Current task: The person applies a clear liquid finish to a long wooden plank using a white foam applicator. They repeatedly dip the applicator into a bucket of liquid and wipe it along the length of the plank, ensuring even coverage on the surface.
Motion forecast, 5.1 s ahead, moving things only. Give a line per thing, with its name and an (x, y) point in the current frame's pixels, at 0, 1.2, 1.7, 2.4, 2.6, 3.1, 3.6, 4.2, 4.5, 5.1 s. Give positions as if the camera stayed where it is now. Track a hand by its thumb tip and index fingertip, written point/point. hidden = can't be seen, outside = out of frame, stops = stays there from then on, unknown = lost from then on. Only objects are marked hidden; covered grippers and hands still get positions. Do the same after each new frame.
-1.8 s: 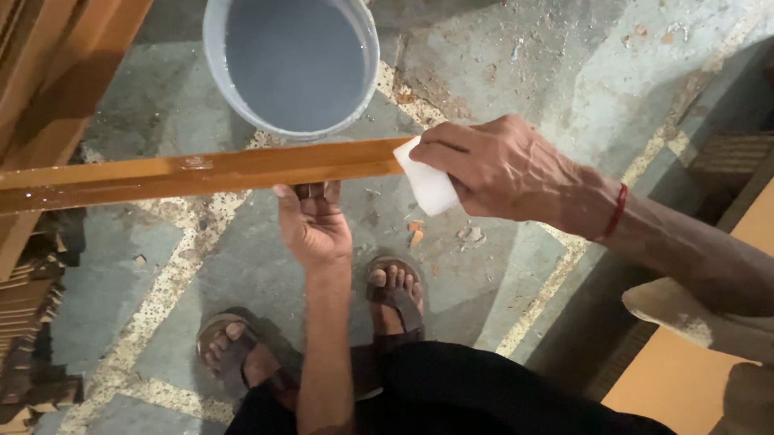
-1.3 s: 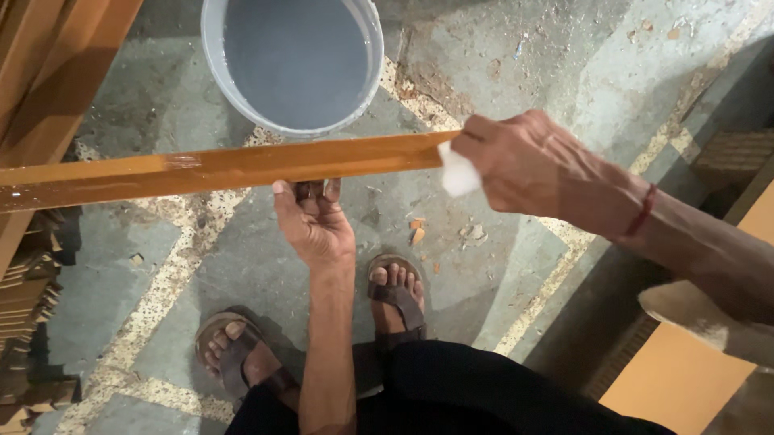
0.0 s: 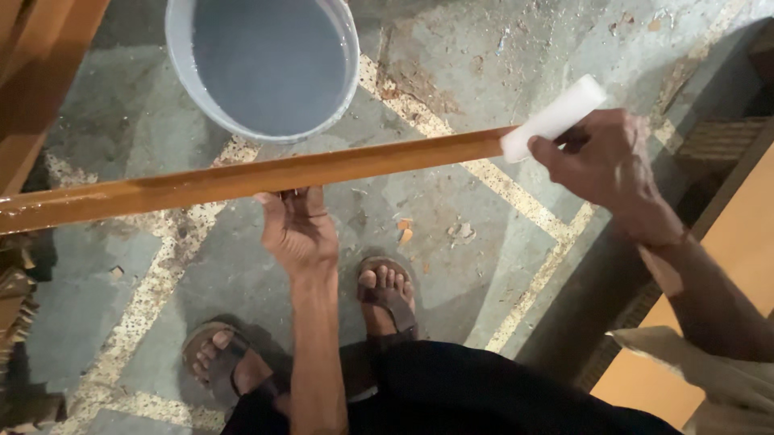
long brown L-shaped plank: (254, 179) (265, 171) (265, 171) (267, 172) (269, 166) (268, 167) (263, 166) (248, 172) (233, 176) (242, 179)
white foam applicator: (553, 117) (583, 142) (564, 133) (412, 169) (578, 146) (586, 152) (539, 154) (426, 168) (489, 144) (354, 156)
right hand: (539, 143)/(547, 137) (572, 149)/(587, 147) (542, 144)/(543, 129) (411, 191)/(410, 170) (542, 150)/(569, 136) (555, 154)/(570, 141) (517, 153)/(535, 143) (406, 183)/(414, 164) (469, 163)/(471, 138) (354, 167)/(348, 148)

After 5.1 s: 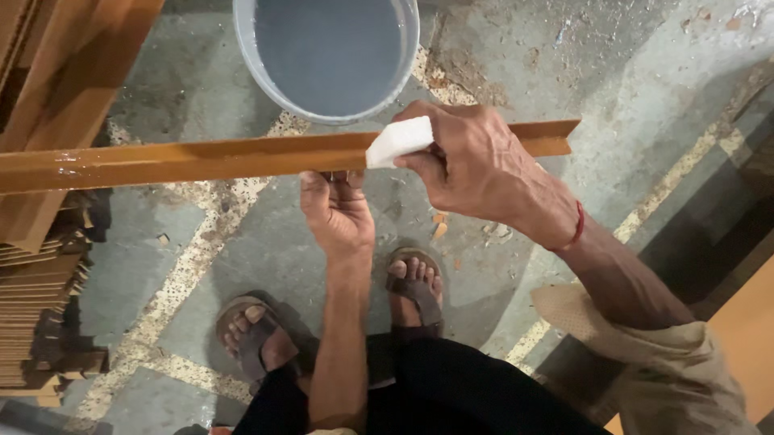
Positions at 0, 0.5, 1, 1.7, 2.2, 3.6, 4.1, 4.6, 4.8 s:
long brown L-shaped plank: (284, 155) (288, 155) (296, 155) (312, 149) (295, 153) (164, 159) (181, 189) (287, 184) (299, 178)
white foam applicator: (400, 141) (452, 136) (578, 135) (643, 136) (578, 121) (337, 156) (389, 166) (543, 164) (527, 171)
left hand: (308, 175)/(318, 157) (305, 178)/(317, 157) (311, 176)/(321, 156) (315, 174)/(323, 156) (309, 175)/(319, 155) (135, 199)/(145, 158) (215, 209)/(215, 187) (262, 216)/(273, 204) (230, 215)/(246, 211)
right hand: (400, 153)/(395, 133) (474, 138)/(460, 131) (586, 138)/(583, 134) (626, 159)/(639, 148) (572, 142)/(579, 124) (336, 172)/(328, 145) (399, 185)/(403, 161) (518, 174)/(543, 154) (517, 175)/(525, 157)

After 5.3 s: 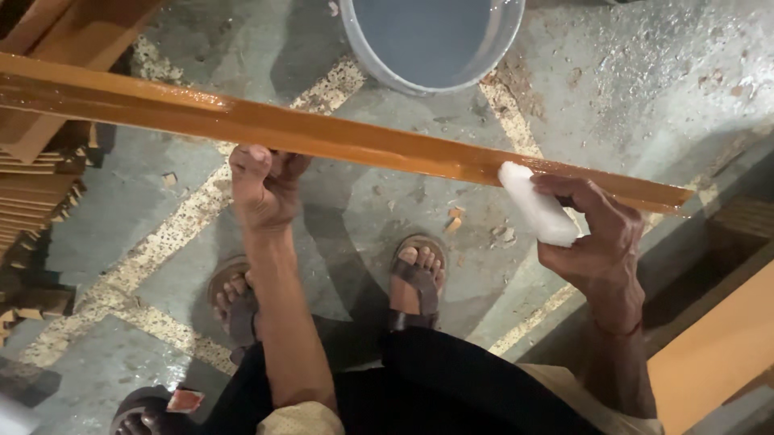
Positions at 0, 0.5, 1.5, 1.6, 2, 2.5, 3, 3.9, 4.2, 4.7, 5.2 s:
long brown L-shaped plank: (329, 137) (294, 133) (266, 124) (271, 122) (274, 123) (332, 143) (337, 147) (265, 129) (244, 124) (293, 125) (442, 153)
white foam applicator: (538, 204) (480, 198) (349, 137) (439, 122) (570, 200) (504, 199) (496, 188) (319, 145) (254, 123) (525, 132) outside
left hand: (260, 152)/(262, 156) (259, 152)/(273, 149) (250, 151)/(276, 132) (177, 154)/(222, 111) (57, 121)/(87, 80) (265, 149)/(279, 135) (285, 156)/(296, 136) (294, 158)/(294, 135) (296, 155)/(296, 141) (352, 156)/(347, 131) (445, 174)/(447, 158)
right hand: (547, 214)/(542, 180) (491, 218)/(479, 176) (334, 148)/(339, 118) (397, 136)/(417, 107) (529, 201)/(547, 183) (493, 202)/(504, 177) (490, 186)/(497, 165) (335, 154)/(315, 116) (262, 130)/(247, 98) (477, 137)/(514, 104) (735, 230)/(773, 223)

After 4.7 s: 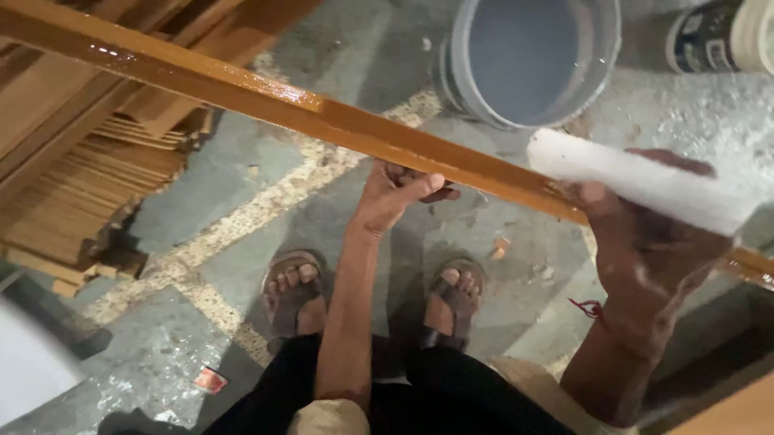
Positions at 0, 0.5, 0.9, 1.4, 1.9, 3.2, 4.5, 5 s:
long brown L-shaped plank: (387, 140) (515, 187) (553, 223) (565, 233) (558, 230) (532, 220) (531, 225) (538, 226)
white foam applicator: (639, 181) outside (755, 313) (732, 301) (722, 300) outside outside (752, 315)
left hand: (435, 176)/(434, 154) (515, 206)/(519, 192) (531, 233)/(533, 218) (539, 240)/(548, 226) (539, 242)/(550, 227) (401, 169)/(415, 148) (404, 173)/(423, 153) (407, 175)/(421, 161)
right hand: (591, 179)/(629, 155) outside (730, 301)/(772, 304) (713, 290)/(742, 288) (702, 290)/(730, 285) (757, 319)/(754, 321) outside (731, 306)/(734, 305)

